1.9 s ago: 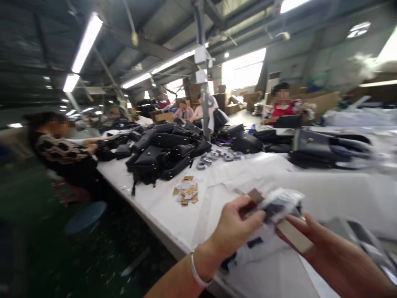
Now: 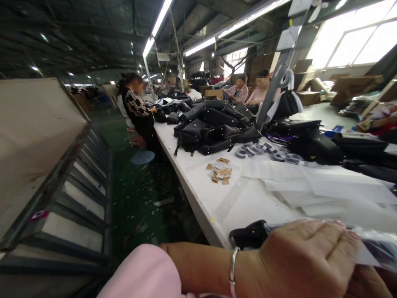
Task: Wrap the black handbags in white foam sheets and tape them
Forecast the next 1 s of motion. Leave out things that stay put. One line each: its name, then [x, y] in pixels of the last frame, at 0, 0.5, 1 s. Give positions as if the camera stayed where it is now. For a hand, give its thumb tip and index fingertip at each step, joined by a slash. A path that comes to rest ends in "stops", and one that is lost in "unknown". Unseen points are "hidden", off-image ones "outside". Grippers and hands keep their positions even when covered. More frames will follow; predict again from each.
black handbag with plastic-wrapped handle: [267, 240] [318, 270] [348, 259]
white and brown paper strip: [366, 253] [351, 248] [340, 239]
left hand: [358, 269]/[365, 231] [359, 264]/[368, 230] [338, 252]/[343, 229]

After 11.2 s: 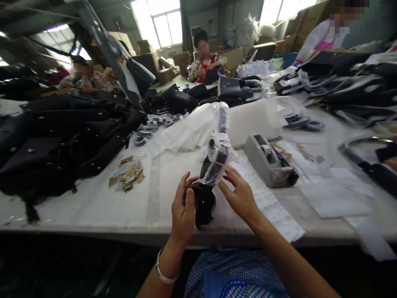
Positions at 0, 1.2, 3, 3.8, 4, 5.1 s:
small protective film with brown backing: hidden hidden [120, 136] [324, 158] [358, 175] [372, 199]
left hand: [192, 190]/[189, 174] [132, 157]/[128, 158] [132, 122]/[132, 121] unknown
right hand: [219, 179]/[218, 164] [236, 203]/[230, 193] [242, 204]/[236, 197] [306, 189]/[298, 150] [324, 202]/[313, 159] outside/[335, 196]

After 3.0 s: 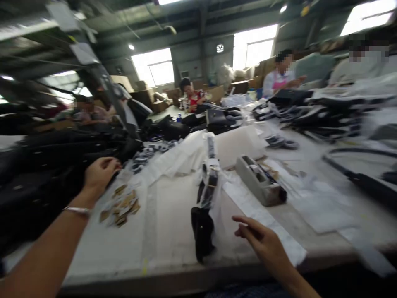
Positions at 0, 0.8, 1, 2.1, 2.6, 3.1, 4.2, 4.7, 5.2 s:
small protective film with brown backing: [118, 168] [278, 178] [303, 188] [324, 206] [319, 204] [314, 201] hidden hidden [220, 209]
left hand: [131, 154]/[130, 153] [319, 144]/[303, 136] [364, 159]/[342, 149] unknown
right hand: [238, 226]/[232, 219] [276, 202]/[266, 171] [291, 212]/[280, 177] [349, 230]/[304, 207] [345, 231]/[295, 197] [365, 232]/[301, 212] [201, 196]/[202, 192] unknown

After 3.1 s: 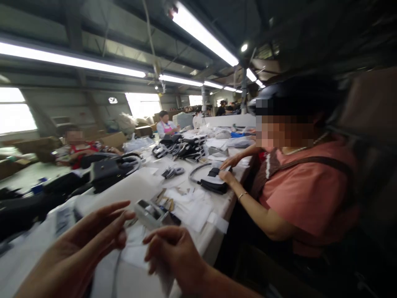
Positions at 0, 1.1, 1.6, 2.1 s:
small protective film with brown backing: [138, 232] hidden hidden outside
right hand: [152, 238]/[143, 242] outside unknown

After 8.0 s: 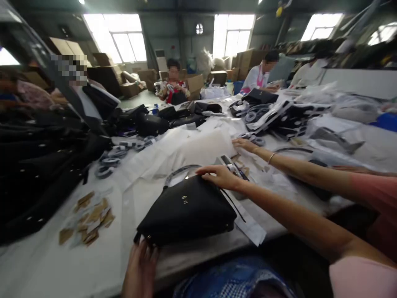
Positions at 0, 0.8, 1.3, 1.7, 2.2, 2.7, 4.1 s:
left hand: [138, 240]/[140, 230] [175, 240]/[184, 217] unknown
right hand: [201, 176]/[197, 173] [218, 237]/[208, 222] [265, 238]/[269, 217] [272, 232]/[268, 215] [213, 240]/[205, 214] [212, 228]/[198, 221] [204, 148]/[199, 140]

